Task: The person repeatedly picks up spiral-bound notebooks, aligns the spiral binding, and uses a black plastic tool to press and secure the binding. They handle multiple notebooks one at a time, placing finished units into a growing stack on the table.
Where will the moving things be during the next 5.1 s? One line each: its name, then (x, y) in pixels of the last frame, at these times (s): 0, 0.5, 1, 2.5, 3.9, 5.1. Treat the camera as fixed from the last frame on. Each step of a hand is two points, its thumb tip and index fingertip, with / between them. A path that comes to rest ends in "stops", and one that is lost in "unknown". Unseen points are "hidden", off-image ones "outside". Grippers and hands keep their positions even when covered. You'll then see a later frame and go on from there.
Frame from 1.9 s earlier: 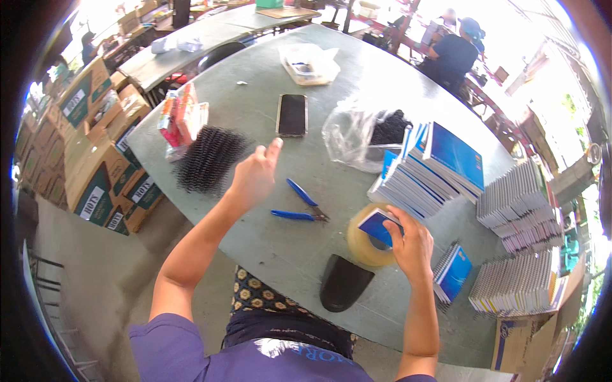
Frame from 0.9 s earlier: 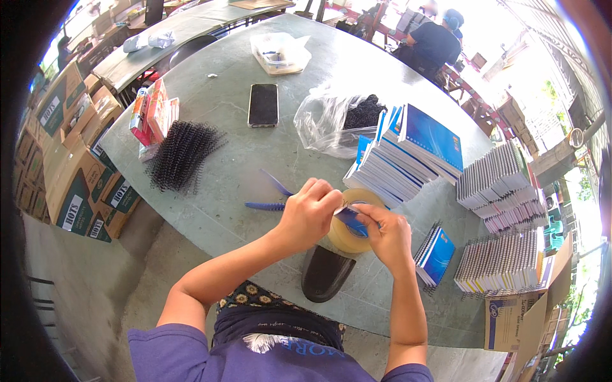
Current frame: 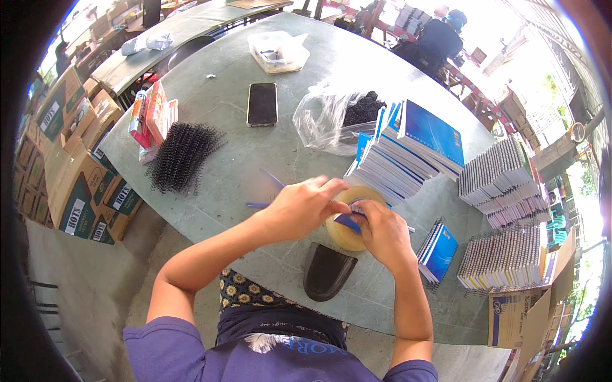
blue notebook: (350, 221) (360, 218) (365, 211) (363, 217) (399, 248) (442, 253)
black plastic pressing tool: (328, 271) (328, 271) (333, 200) (375, 242) (333, 273) (333, 273)
black spiral coil: (348, 204) (352, 207) (354, 193) (362, 206) (413, 244) hidden
left hand: (335, 211)/(333, 201) (343, 236)/(342, 215) (318, 206)/(329, 185) (364, 227)/(382, 214) (401, 243)/(416, 232) (347, 249)/(358, 241)
right hand: (358, 218)/(360, 209) (367, 223)/(370, 209) (381, 220)/(381, 211) (370, 234)/(372, 217) (407, 254)/(412, 239) (420, 151)/(426, 133)

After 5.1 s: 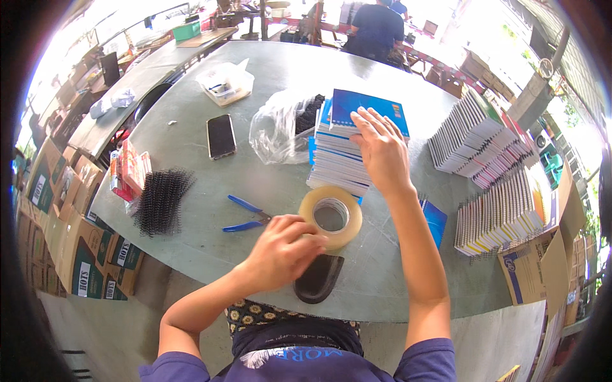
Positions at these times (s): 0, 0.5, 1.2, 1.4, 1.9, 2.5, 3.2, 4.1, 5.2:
blue notebook: (368, 112) (365, 127) (308, 218) (307, 219) (308, 216) (309, 221) (305, 220) (334, 214) (349, 222)
black plastic pressing tool: (318, 278) (318, 278) (318, 278) (318, 278) (318, 278) (318, 278) (318, 278) (285, 207) (322, 228)
black spiral coil: hidden hidden hidden (211, 195) (283, 229) (294, 214) (294, 209) (317, 206) (279, 204)
left hand: (314, 250)/(321, 239) (186, 194)/(176, 192) (274, 220)/(283, 208) (202, 164)/(208, 161) (277, 225)/(285, 194) (294, 213)/(292, 211) (294, 214)/(292, 199) (289, 230)/(292, 203) (310, 219)/(320, 202)
right hand: (359, 135)/(359, 117) (387, 140)/(377, 123) (314, 214)/(315, 205) (314, 213)/(313, 205) (316, 208)/(312, 201) (324, 218)/(310, 209) (313, 213)/(308, 202) (351, 213)/(352, 208) (342, 223)/(347, 206)

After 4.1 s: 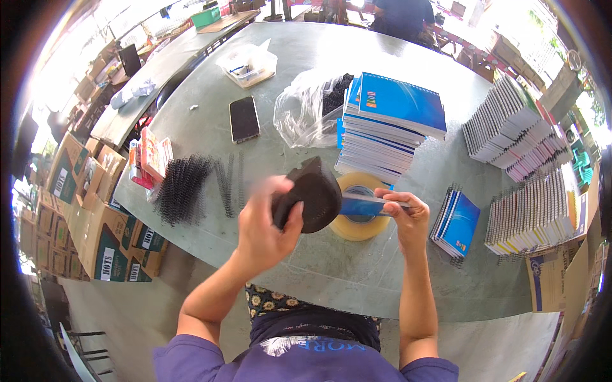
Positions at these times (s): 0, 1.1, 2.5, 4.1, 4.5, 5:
blue notebook: (364, 204) (379, 213) (365, 212) (374, 213) (353, 210) (355, 210)
black plastic pressing tool: (311, 197) (351, 221) (327, 249) (343, 207) (356, 240) (360, 241)
black spiral coil: (346, 194) (305, 191) (359, 207) (368, 204) (333, 199) (337, 194)
left hand: (314, 221)/(319, 193) (337, 210)/(349, 192) (350, 215)/(351, 196) (333, 225)/(350, 202) (342, 229)/(358, 210) (345, 223)/(358, 204)
right hand: (382, 203)/(383, 198) (372, 214)/(378, 196) (377, 211)/(376, 206) (380, 205)/(377, 204) (382, 207)/(378, 204) (400, 207)/(383, 198)

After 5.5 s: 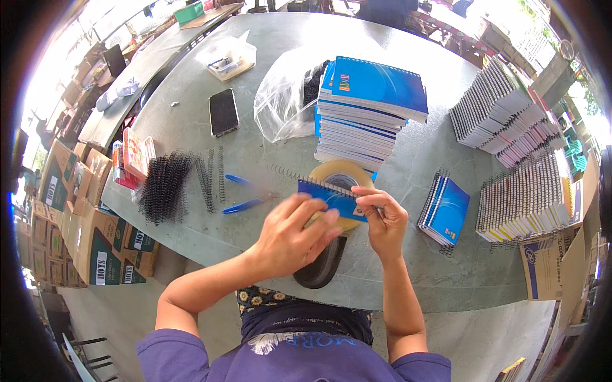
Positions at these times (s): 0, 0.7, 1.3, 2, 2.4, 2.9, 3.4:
blue notebook: (335, 200) (358, 211) (364, 218) (321, 194) (379, 217) (468, 201) (449, 212)
black spiral coil: (316, 182) (357, 202) (369, 207) (313, 181) (381, 210) (458, 186) (443, 177)
left hand: (337, 239)/(336, 213) (356, 211)/(353, 192) (368, 214)/(356, 203) (372, 223)/(380, 210) (374, 207)/(384, 190) (453, 230)/(468, 214) (446, 180)/(434, 175)
right hand: (358, 202)/(358, 192) (366, 212)/(367, 199) (373, 215)/(377, 206) (373, 214)/(377, 209) (389, 218)/(392, 215) (481, 222)/(477, 213) (453, 227)/(464, 209)

